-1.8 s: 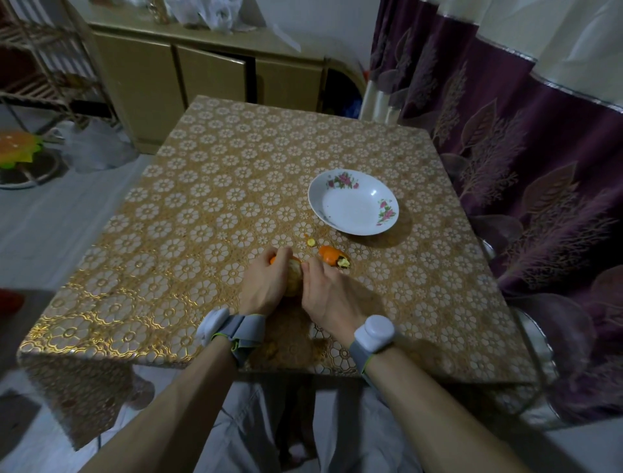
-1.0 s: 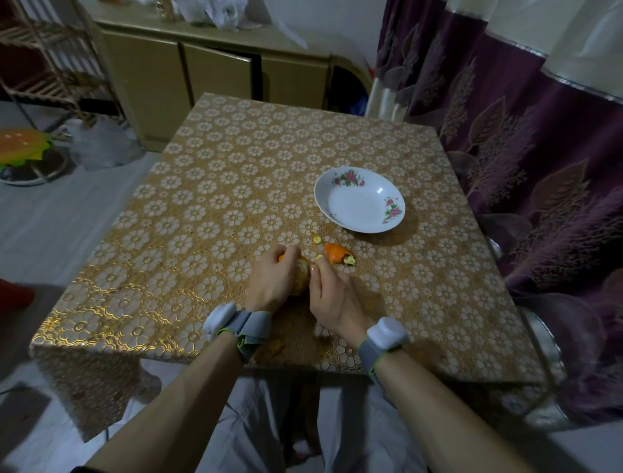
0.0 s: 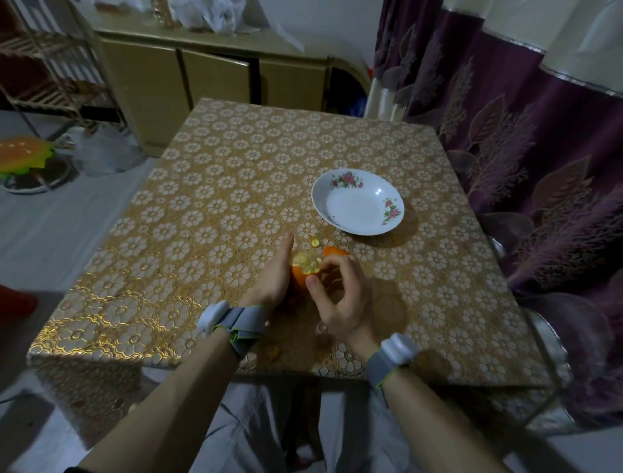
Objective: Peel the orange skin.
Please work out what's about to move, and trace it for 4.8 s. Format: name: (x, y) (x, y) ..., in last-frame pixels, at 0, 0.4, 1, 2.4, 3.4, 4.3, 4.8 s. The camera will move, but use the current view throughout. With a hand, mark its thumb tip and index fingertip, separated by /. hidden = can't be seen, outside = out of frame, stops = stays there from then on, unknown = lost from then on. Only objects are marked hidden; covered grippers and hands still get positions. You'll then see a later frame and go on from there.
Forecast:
partly peeled orange: (305, 269) (310, 274) (310, 269) (306, 264) (302, 262) (321, 258) (313, 255)
left hand: (288, 223)/(305, 254) (297, 238)/(311, 261) (301, 240)/(315, 262) (295, 242)/(307, 264) (293, 244)/(301, 264) (315, 227)/(322, 250) (306, 232)/(316, 249)
right hand: (309, 278)/(321, 266) (301, 293)/(327, 281) (297, 290)/(326, 259) (297, 278)/(318, 254) (292, 271)/(315, 271) (334, 233)/(335, 250) (327, 224)/(326, 248)

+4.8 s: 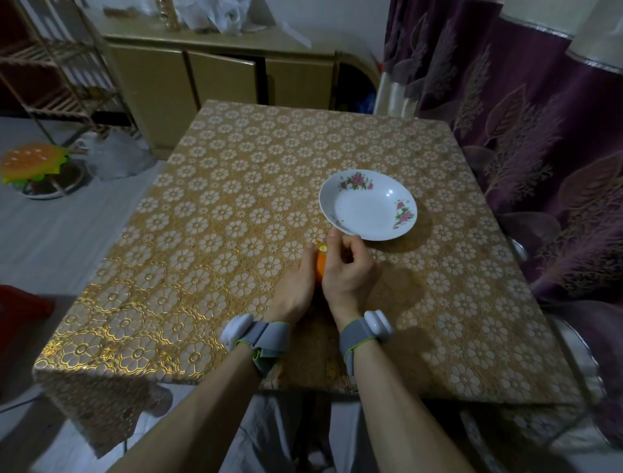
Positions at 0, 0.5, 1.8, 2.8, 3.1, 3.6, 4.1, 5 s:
partly peeled orange: (320, 263) (314, 263) (307, 269) (314, 265) (314, 267) (314, 267) (315, 270) (317, 275)
left hand: (313, 240)/(324, 257) (304, 244)/(324, 274) (296, 246)/(317, 261) (303, 240)/(310, 248) (302, 240)/(308, 249) (295, 240)/(303, 242) (301, 234)/(314, 253) (301, 245)/(312, 268)
right hand: (334, 231)/(335, 256) (332, 224)/(327, 253) (339, 245)/(347, 267) (331, 266)/(326, 299) (331, 269)/(327, 302) (327, 270)/(319, 285) (326, 271)/(318, 283) (334, 274)/(327, 295)

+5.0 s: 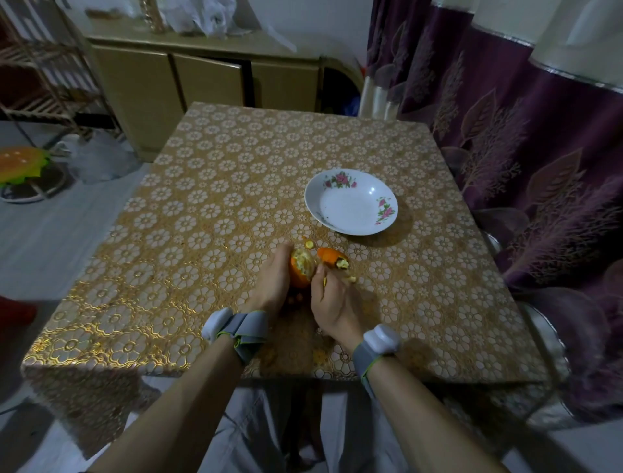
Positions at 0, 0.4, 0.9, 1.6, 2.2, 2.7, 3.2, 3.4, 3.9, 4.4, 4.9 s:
left hand: (287, 239)/(299, 261) (286, 238)/(303, 266) (308, 238)/(299, 253) (297, 236)/(300, 251) (290, 232)/(307, 256) (287, 234)/(305, 253) (292, 235)/(297, 245) (294, 234)/(298, 244) (295, 235)/(299, 249) (293, 231)/(304, 252) (299, 234)/(304, 255)
right hand: (319, 266)/(313, 287) (321, 266)/(314, 277) (323, 267)/(319, 276) (318, 263)/(314, 271) (329, 262)/(329, 250) (313, 263)/(316, 275) (319, 264)/(318, 272) (322, 264)/(320, 275) (319, 263)/(319, 270) (320, 261)/(318, 274) (321, 268)/(323, 281)

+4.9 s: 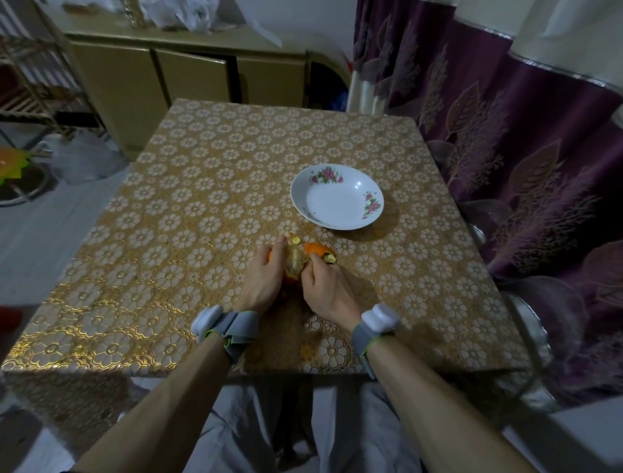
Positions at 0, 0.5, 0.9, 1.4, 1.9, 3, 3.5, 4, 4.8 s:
partly peeled orange: (293, 262) (293, 263) (293, 265) (284, 256) (289, 260) (278, 275) (274, 278) (269, 266) (300, 267)
left hand: (283, 230)/(290, 251) (282, 230)/(286, 243) (282, 232)/(284, 249) (306, 241)/(286, 245) (299, 236)/(296, 249) (293, 246)/(290, 273) (289, 253)/(283, 278) (271, 241)/(275, 253) (291, 233)/(300, 254)
right hand: (307, 263)/(309, 276) (308, 261)/(305, 275) (310, 263)/(307, 272) (306, 267)/(306, 270) (313, 266)/(316, 278) (317, 266)/(318, 276) (317, 265)/(317, 276) (319, 259)/(326, 276) (316, 259)/(314, 279)

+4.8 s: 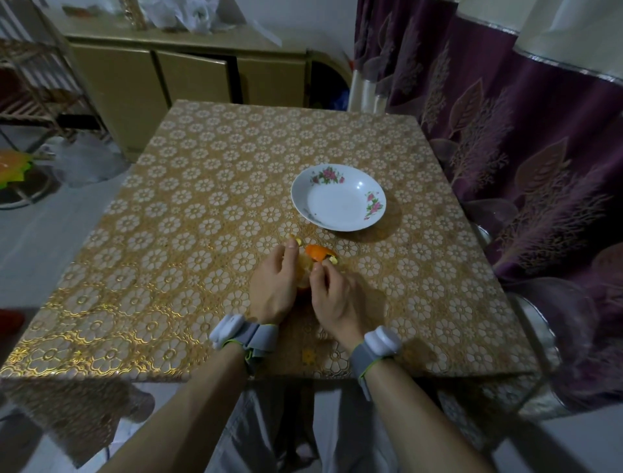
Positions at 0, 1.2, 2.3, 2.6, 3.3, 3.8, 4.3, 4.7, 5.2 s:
partly peeled orange: (301, 270) (304, 274) (300, 272) (303, 275) (276, 270) (302, 279) (304, 283) stops
left hand: (291, 236)/(300, 257) (298, 242)/(299, 258) (292, 239)/(297, 251) (298, 239)/(299, 255) (267, 238)/(289, 261) (293, 241)/(301, 252) (296, 252)/(304, 266) (293, 250)/(299, 259) (297, 255)/(300, 266)
right hand: (317, 262)/(315, 283) (316, 275)/(320, 299) (314, 272)/(310, 292) (319, 276)/(319, 296) (320, 276)/(314, 272) (319, 276)/(315, 292) (320, 282)/(322, 303) (325, 273)/(317, 299) (322, 286)/(327, 305)

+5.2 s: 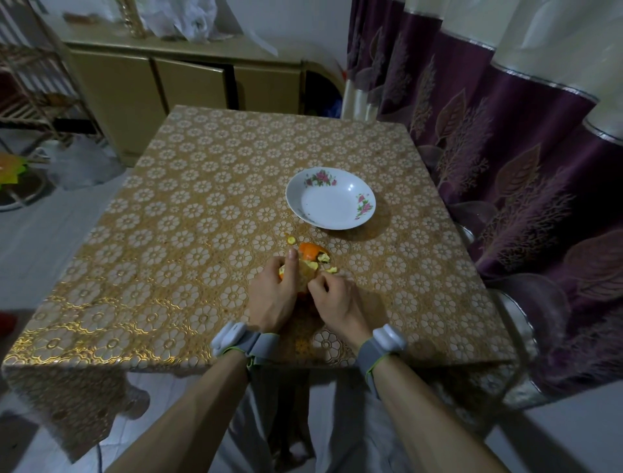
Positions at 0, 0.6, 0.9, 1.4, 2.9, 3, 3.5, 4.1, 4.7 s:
partly peeled orange: (301, 278) (297, 275) (298, 275) (296, 275) (289, 271) (289, 272) (295, 275) (294, 279) (294, 271)
left hand: (291, 250)/(295, 261) (287, 246)/(293, 259) (285, 241)/(295, 262) (283, 245)/(290, 257) (300, 251)/(294, 260) (296, 248)/(293, 260) (302, 249)/(299, 267) (304, 247)/(303, 270) (295, 243)/(296, 258)
right hand: (315, 279)/(320, 297) (312, 274)/(308, 292) (316, 276)/(314, 293) (311, 273)/(309, 290) (308, 273)/(303, 291) (307, 270)/(300, 288) (314, 275)/(313, 296) (313, 274)/(306, 289) (308, 271)/(308, 287)

